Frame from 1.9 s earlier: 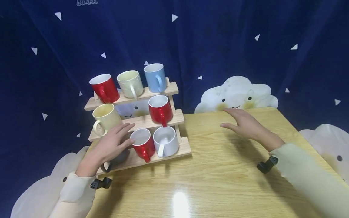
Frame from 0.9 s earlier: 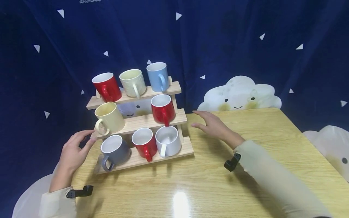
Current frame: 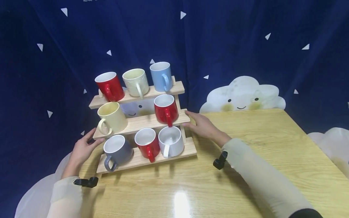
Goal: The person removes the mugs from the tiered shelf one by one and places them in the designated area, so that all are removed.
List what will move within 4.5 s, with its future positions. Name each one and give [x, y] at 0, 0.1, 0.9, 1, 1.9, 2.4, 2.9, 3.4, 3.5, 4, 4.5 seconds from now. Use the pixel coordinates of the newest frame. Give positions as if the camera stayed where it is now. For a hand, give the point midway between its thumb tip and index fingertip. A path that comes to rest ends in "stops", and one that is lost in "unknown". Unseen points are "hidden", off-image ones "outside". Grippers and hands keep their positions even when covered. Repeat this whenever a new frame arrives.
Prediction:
left hand: [101, 132] [101, 132] [100, 132] [100, 132] [103, 131] [103, 131] [103, 131] [103, 131] [103, 131] [109, 130] [108, 131]

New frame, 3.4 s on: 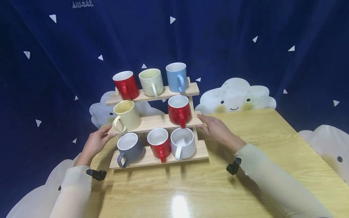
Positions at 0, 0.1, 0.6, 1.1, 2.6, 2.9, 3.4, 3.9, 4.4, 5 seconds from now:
light blue mug: [177, 78] [177, 78] [177, 78] [177, 78] [175, 77] [175, 77] [175, 77] [176, 78] [184, 76] [206, 75]
right hand: [198, 120] [198, 120] [199, 120] [199, 120] [183, 83] [182, 81] [182, 82] [188, 78] [200, 76] [222, 78]

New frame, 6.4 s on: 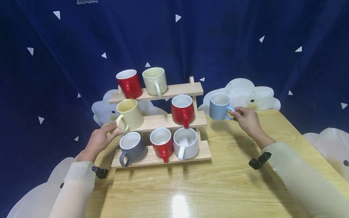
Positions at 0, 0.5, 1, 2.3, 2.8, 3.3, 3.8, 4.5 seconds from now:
light blue mug: [219, 107] [215, 112] [212, 116] [209, 119] stops
right hand: [232, 111] [226, 118] [223, 121] [223, 119] [224, 110] [212, 104] [198, 99] [174, 93]

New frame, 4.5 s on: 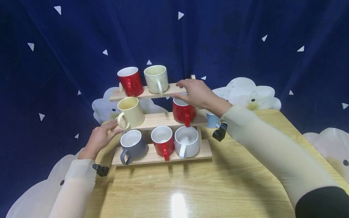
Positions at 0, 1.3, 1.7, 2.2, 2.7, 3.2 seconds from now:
pale green mug: [156, 79] [156, 79] [156, 80] [156, 81] [158, 81] [163, 76]
right hand: [176, 91] [161, 86] [166, 84] [173, 83] [176, 80] [182, 74]

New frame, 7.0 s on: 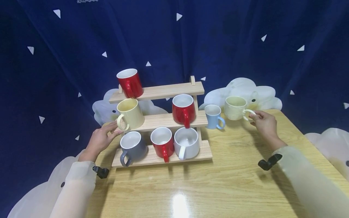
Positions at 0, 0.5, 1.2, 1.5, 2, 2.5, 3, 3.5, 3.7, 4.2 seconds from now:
pale green mug: [235, 108] [233, 114] [229, 116] stops
right hand: [252, 113] [249, 119] [245, 122] [245, 122] [243, 123] [246, 120] [242, 113] [231, 108] [224, 107] [206, 99]

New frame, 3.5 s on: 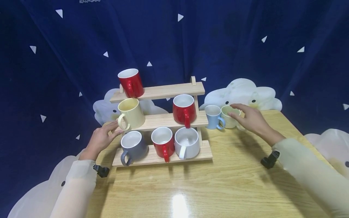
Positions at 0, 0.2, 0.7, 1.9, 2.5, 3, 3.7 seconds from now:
right hand: [231, 109] [225, 107] [207, 99] [156, 92] [140, 89] [132, 91] [135, 90]

